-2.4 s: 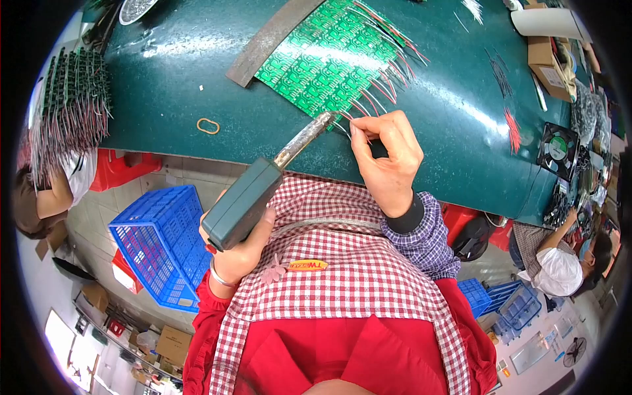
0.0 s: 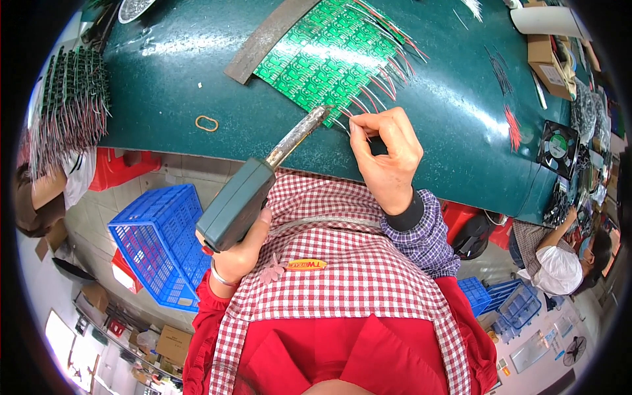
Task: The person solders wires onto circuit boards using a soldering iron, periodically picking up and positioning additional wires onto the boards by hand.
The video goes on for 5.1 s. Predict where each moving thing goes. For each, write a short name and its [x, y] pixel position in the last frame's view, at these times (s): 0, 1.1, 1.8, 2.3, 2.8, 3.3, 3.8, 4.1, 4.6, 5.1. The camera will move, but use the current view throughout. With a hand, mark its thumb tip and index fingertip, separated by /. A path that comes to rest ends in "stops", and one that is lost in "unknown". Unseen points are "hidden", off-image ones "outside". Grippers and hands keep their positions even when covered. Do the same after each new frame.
dark green soldering gun: [247, 192] [244, 202] [250, 202] [244, 202] [248, 194] [249, 162] [238, 138] [233, 124] [241, 122] [239, 119]
short red wire: [349, 116] [337, 126] [336, 125] [341, 124] [346, 123] [355, 131] stops
left hand: [266, 214]/[258, 202] [261, 222]/[252, 208] [265, 223]/[258, 210] [263, 225]/[254, 208] [266, 218]/[254, 199] [267, 185]/[252, 158] [267, 162]/[249, 135] [262, 148]/[246, 123] [270, 153]/[243, 118] [266, 149]/[242, 116]

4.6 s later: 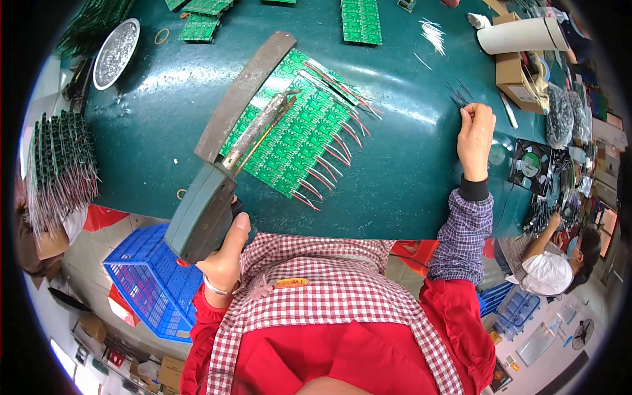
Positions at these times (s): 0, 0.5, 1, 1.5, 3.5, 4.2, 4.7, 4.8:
dark green soldering gun: [211, 195] [210, 190] [216, 186] [199, 174] [241, 191] [245, 191] [248, 193] [243, 194]
left hand: [240, 219]/[213, 191] [237, 214]/[212, 189] [239, 210]/[217, 183] [229, 198]/[212, 175] [257, 219]/[243, 195] [261, 216]/[249, 197] stops
right hand: [464, 110]/[468, 109] [463, 111]/[465, 108] [456, 112]/[458, 109] [483, 151]/[487, 149] unknown

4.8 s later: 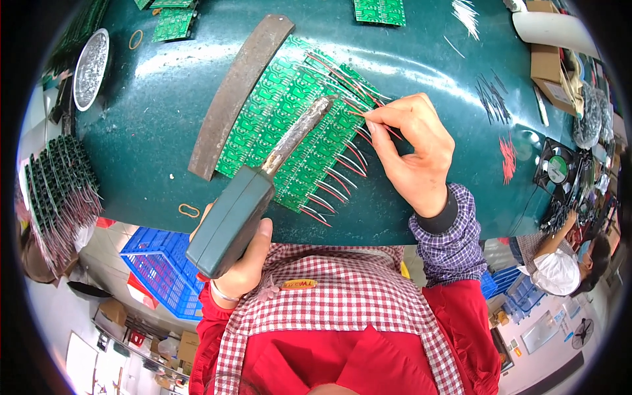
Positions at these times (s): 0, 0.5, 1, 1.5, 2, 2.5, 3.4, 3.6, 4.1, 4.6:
dark green soldering gun: [243, 201] [239, 206] [229, 200] [208, 198] [212, 191] [235, 186] [230, 191] [225, 190] [213, 184] [219, 177]
small bunch of red wires: hidden [364, 115] [400, 126] [431, 107] [329, 94] [338, 92] [339, 92] [338, 92] [378, 96] [307, 69]
left hand: [264, 226]/[249, 206] [263, 229]/[246, 209] [253, 224]/[232, 199] [234, 218]/[206, 193] [236, 216]/[211, 191] [255, 213]/[237, 195] [254, 218]/[236, 196] [252, 218]/[234, 196] [236, 208]/[212, 187] [244, 202]/[225, 190]

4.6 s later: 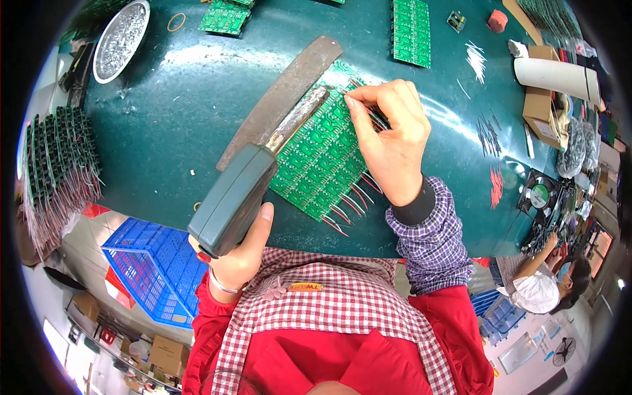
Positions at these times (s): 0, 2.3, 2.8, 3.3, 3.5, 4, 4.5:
dark green soldering gun: [245, 180] [239, 179] [253, 176] [238, 176] [197, 184] [116, 155] [176, 167]
left hand: [267, 207]/[250, 193] [259, 207]/[244, 189] [272, 205]/[255, 191] [256, 205]/[240, 186] [220, 204]/[193, 182] [157, 170]/[134, 150] [218, 197]/[183, 166]
right hand: [356, 101]/[361, 98] [354, 99]/[358, 101] [353, 99]/[357, 101] [352, 98]/[356, 100] [352, 99]/[358, 100] [351, 98]/[355, 98] [392, 114]/[396, 113]

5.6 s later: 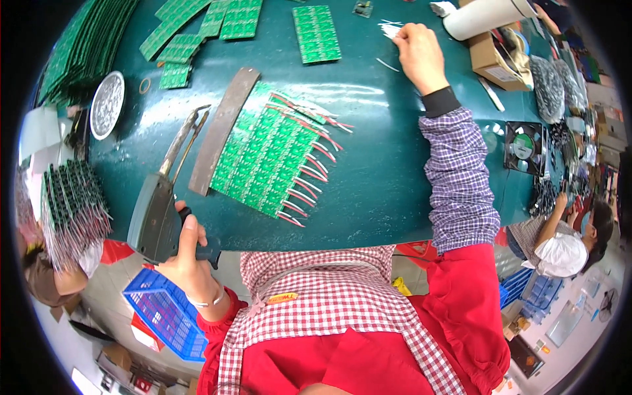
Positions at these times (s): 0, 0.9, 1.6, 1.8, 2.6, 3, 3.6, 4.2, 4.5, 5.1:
dark green soldering gun: [158, 200] hidden [188, 196] [194, 199] [233, 220] [237, 219] [230, 222] [224, 220] [227, 219] [240, 217]
small bunch of white wires: [393, 36] [392, 69] [352, 94] [310, 135] [303, 139] [302, 139] [302, 139] [319, 142] [305, 137] [304, 137]
right hand: [395, 37]/[400, 35] [407, 67]/[405, 64] [368, 98]/[361, 93] [326, 137]/[318, 129] [319, 145]/[312, 136] [322, 148]/[311, 137] [321, 150]/[311, 137] [336, 150]/[326, 138] [324, 146]/[315, 133] [322, 149]/[312, 134]

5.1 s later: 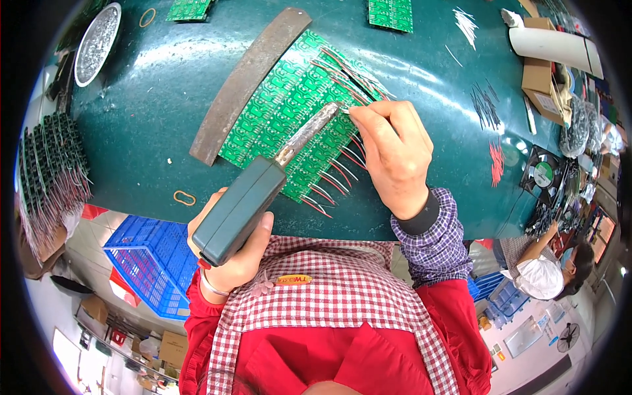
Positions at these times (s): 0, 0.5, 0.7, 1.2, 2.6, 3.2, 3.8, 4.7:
dark green soldering gun: [252, 193] [238, 193] [224, 192] [57, 147] [237, 184] [226, 185] [220, 189] [228, 195]
left hand: [264, 220]/[253, 199] [256, 220]/[244, 200] [248, 219]/[231, 196] [85, 158]/[74, 152] [252, 216]/[239, 194] [244, 215]/[226, 185] [241, 218]/[225, 190] [246, 226]/[231, 198]

